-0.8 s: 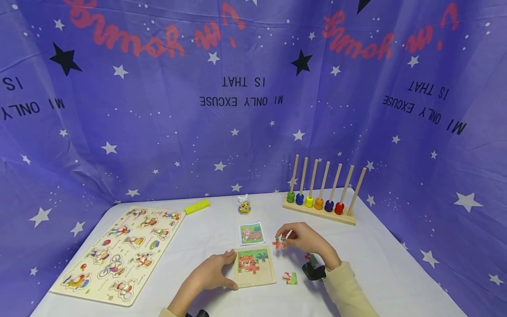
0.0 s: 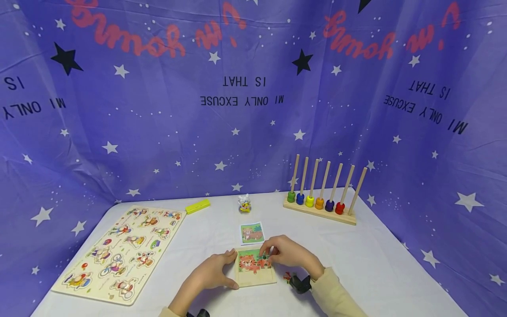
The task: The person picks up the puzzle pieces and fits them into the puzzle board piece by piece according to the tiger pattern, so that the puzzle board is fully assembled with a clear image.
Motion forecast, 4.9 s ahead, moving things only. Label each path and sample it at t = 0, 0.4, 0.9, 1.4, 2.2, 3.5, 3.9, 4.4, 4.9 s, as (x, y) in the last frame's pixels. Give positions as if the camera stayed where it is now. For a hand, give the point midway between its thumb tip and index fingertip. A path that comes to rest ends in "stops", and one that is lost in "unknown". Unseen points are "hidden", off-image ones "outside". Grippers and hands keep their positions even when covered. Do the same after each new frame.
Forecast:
right hand: (263, 260) (262, 261) (263, 264) (263, 266) (263, 267) (263, 266) (263, 267) (263, 266) (281, 267)

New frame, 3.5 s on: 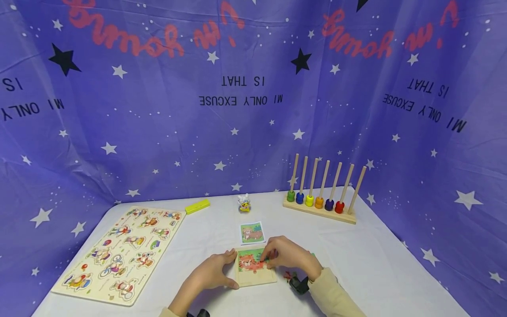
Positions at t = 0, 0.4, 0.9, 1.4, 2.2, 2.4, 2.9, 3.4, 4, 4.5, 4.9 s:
green, white and orange jigsaw piece: (288, 276) (288, 276) (288, 276) (288, 276) (291, 277) (291, 276) (292, 277) (274, 275) (251, 275) (246, 276) (245, 276)
right hand: (263, 266) (263, 266) (263, 266) (281, 266) (288, 281) (289, 281) (288, 277) (269, 272) (248, 270) (242, 274) (242, 273)

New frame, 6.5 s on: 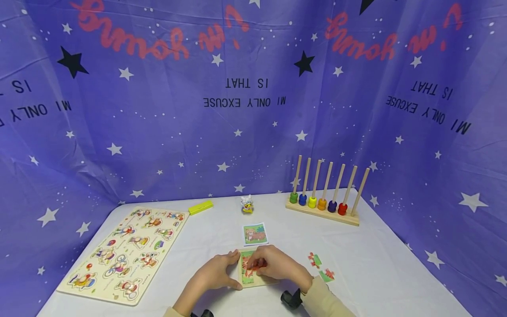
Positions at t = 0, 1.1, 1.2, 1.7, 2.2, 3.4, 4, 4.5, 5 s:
right hand: (250, 273) (248, 272) (248, 272) (248, 272) (248, 273) (293, 262) (316, 263) (313, 260) (315, 259)

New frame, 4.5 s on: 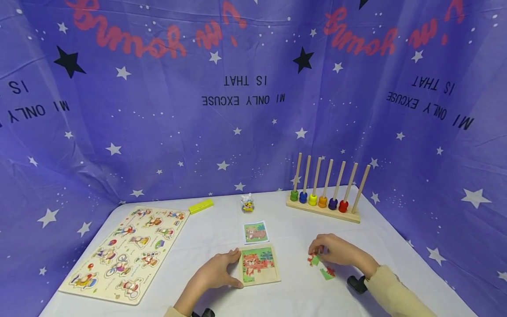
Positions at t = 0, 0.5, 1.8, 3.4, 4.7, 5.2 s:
orange and green jigsaw piece: (314, 259) (312, 258) (271, 265) (259, 274) stops
right hand: (314, 258) (316, 257) (271, 262) (258, 275) stops

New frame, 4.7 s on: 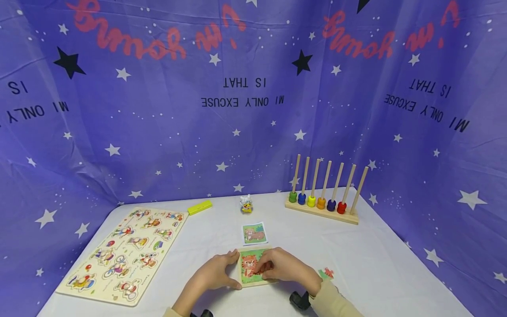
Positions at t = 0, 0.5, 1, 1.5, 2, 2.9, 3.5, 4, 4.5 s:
green and orange corner jigsaw piece: (326, 274) (326, 274) (326, 274) (326, 274) (326, 274) (324, 271) (325, 275) (323, 275) (308, 270)
right hand: (257, 277) (258, 276) (264, 271) (286, 268) (313, 272) (320, 276) (321, 276) (320, 277) (305, 271)

